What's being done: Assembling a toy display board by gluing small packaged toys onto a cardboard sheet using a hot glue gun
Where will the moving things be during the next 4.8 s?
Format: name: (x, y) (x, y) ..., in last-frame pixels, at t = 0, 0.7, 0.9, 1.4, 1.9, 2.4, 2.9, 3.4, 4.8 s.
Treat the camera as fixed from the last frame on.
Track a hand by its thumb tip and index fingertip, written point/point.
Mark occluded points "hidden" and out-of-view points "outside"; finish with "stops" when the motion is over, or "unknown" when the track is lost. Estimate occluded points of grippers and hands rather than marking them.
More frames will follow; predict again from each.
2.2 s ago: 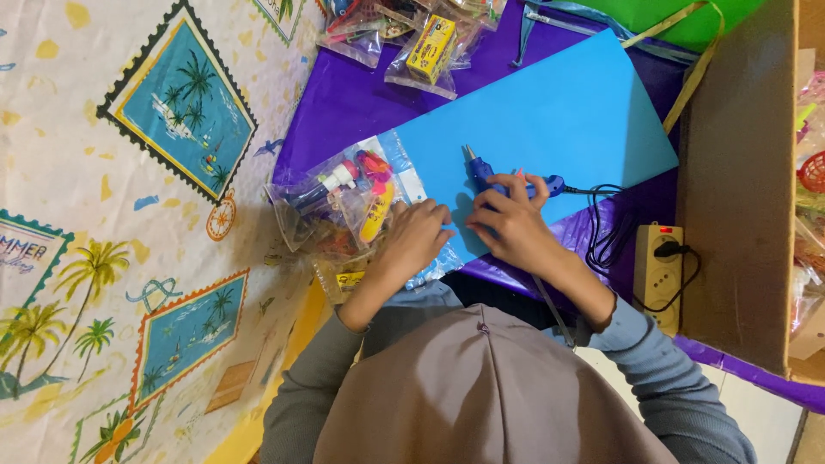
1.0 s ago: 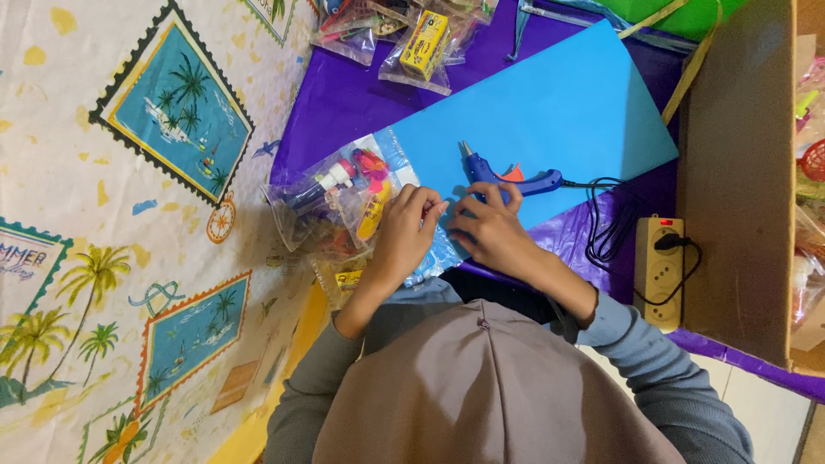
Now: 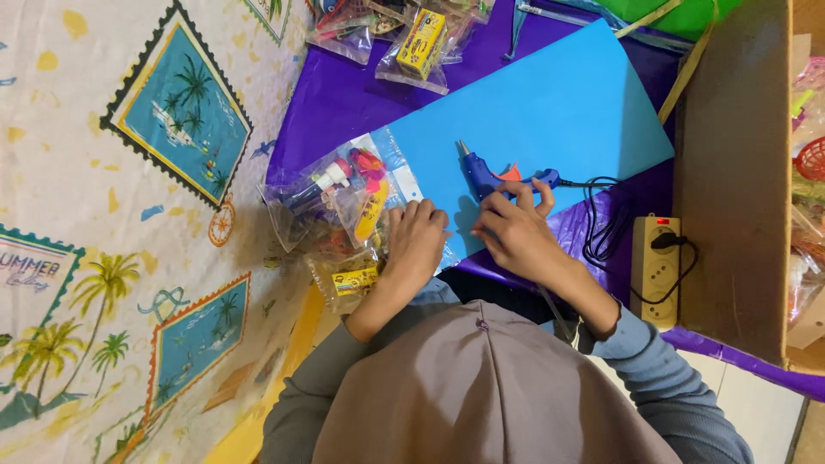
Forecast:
left hand: (451, 235)/(442, 226) (442, 226)/(439, 224) (436, 215)/(431, 218) (441, 225)/(435, 220) (430, 222)/(430, 213) (416, 229)/(424, 203) (420, 227)/(424, 202) (429, 226)/(422, 204) (474, 232)/(459, 192)
right hand: (476, 232)/(484, 231) (472, 228)/(478, 228) (462, 227)/(459, 226) (479, 261)/(460, 249) (458, 255)/(437, 219) (474, 259)/(454, 241) (472, 265)/(445, 241) (464, 255)/(448, 230) (515, 202)/(489, 168)

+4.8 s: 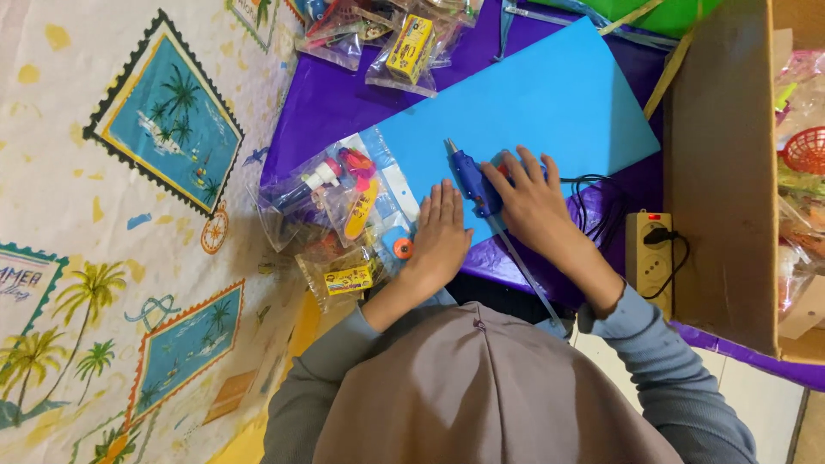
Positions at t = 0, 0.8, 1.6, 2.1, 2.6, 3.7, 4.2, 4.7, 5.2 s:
blue hot glue gun: (477, 183) (510, 174) (498, 179) (494, 174) (500, 179) stops
left hand: (472, 232)/(457, 192) (490, 253)/(477, 204) (494, 280)/(501, 248) (513, 301)/(516, 275) (439, 210)/(431, 196) (447, 203)/(464, 206) (423, 189)/(439, 188) (451, 197)/(465, 184) (506, 235)/(509, 247)
right hand: (512, 200)/(485, 167) (533, 198)/(517, 164) (538, 204)/(510, 168) (483, 215)/(463, 193) (472, 202)/(456, 189) (460, 213)/(457, 210) (479, 198)/(471, 201) (458, 217)/(446, 209) (512, 244)/(500, 241)

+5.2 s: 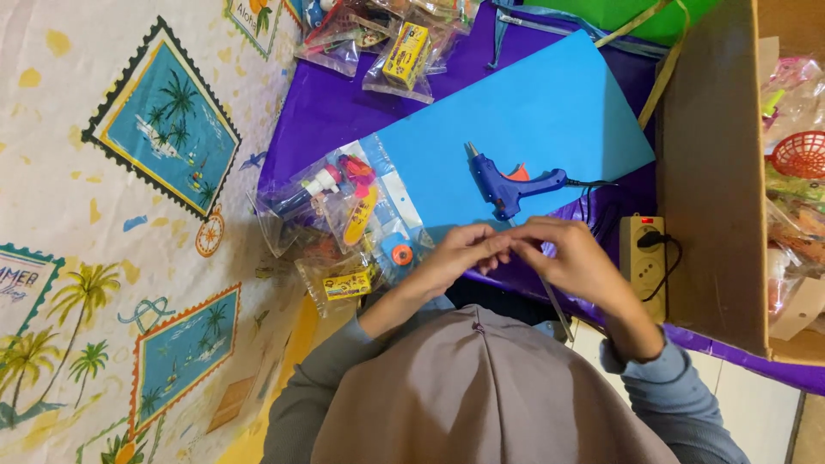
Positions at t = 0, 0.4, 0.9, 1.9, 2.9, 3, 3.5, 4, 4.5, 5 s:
left hand: (504, 237)/(507, 249) (566, 285)/(557, 286) (509, 240)/(526, 218) (418, 211)/(394, 188) (433, 259)/(423, 234) (433, 259)/(424, 235) (445, 269)/(423, 241) (450, 274)/(432, 258) (388, 195)/(386, 174) (388, 195)/(386, 179)
right hand: (510, 246)/(498, 242) (556, 233)/(547, 226) (530, 229)/(523, 212) (444, 265)/(426, 225) (445, 254)/(418, 220) (444, 252)/(418, 218) (435, 234)/(410, 216) (425, 222)/(407, 204) (413, 205)/(400, 185) (413, 216)/(398, 184)

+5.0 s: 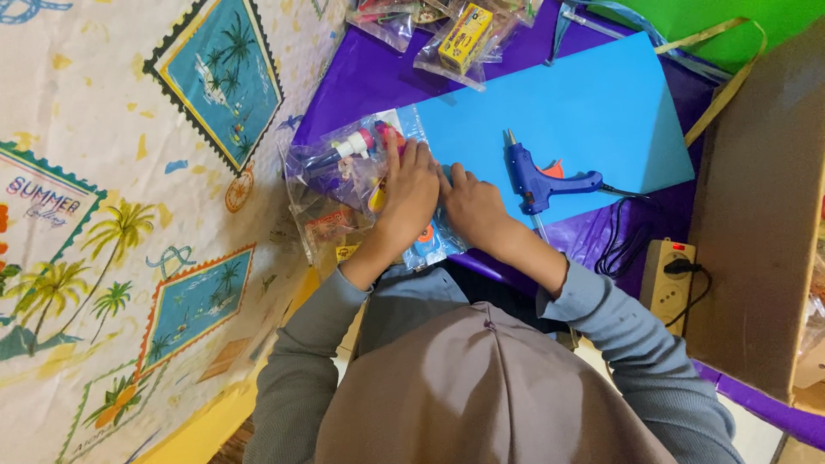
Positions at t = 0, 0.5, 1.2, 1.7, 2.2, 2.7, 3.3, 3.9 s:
left hand: (430, 176)/(429, 160) (439, 173)/(434, 163) (630, 327)/(609, 307) (599, 348)/(596, 346) (583, 329)/(590, 325) (596, 323)/(607, 319) (527, 256)/(535, 250) (635, 286)/(646, 271)
right hand: (449, 202)/(440, 168) (448, 206)/(448, 190) (585, 74)/(565, 69) (604, 33)/(588, 24) (650, 35)/(667, 15) (584, 41)/(567, 37) (588, 246)/(584, 231) outside

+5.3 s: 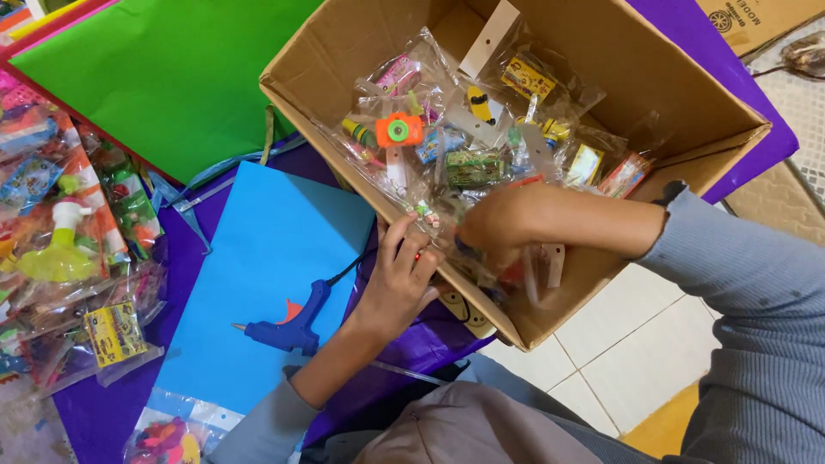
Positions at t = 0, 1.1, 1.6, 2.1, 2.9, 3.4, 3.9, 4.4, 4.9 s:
clear packet with yellow toy box: (583, 168) (583, 168) (583, 168) (571, 211) (539, 171) (173, 459) outside outside outside
clear packet with red toy basket: (513, 268) (492, 264) stops
left hand: (447, 278)/(435, 259) (449, 281)/(438, 265) (453, 285)/(441, 263) (450, 283)/(440, 263) (457, 304)/(458, 257) (322, 357)/(236, 332) (285, 422)/(248, 405) (320, 428)/(288, 403) (295, 416)/(283, 383)
right hand: (468, 210)/(474, 204) (493, 167)/(491, 170) (535, 183)/(523, 196) (555, 209)/(553, 202) (555, 141)/(499, 132) (251, 303)/(222, 334) (150, 445)/(142, 429) (211, 401)/(174, 397) (269, 357)/(261, 360)

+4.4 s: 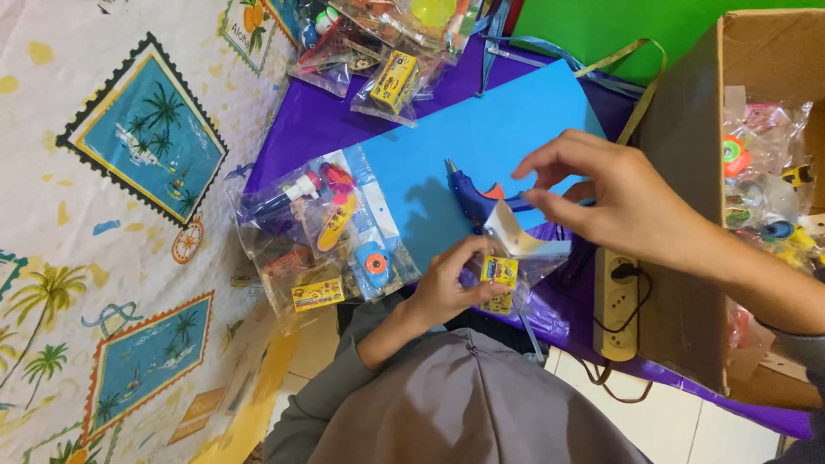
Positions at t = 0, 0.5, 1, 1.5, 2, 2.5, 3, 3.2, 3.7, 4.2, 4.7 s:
clear packet with yellow toy box: (500, 275) (492, 271) (532, 263) (569, 261) (598, 257) (605, 249) (654, 236) (644, 242) (657, 195) (756, 203) outside
left hand: (510, 291)/(497, 253) (500, 266)/(498, 236) (513, 290)/(512, 247) (495, 232)/(491, 224) (512, 204)/(511, 205) (524, 195)/(514, 186) (610, 216)/(577, 137) (574, 221)/(573, 151) (619, 166)/(581, 125) (678, 202)/(664, 121) (785, 232)/(781, 181)
right hand: (533, 195)/(518, 167) (558, 210)/(558, 206) (581, 279)/(589, 257) (650, 306)/(650, 313) (654, 320)/(642, 280) (662, 290)/(649, 261) (667, 294)/(650, 260) (666, 301)/(659, 270) outside (791, 312)/(785, 259) (792, 327)/(782, 284)

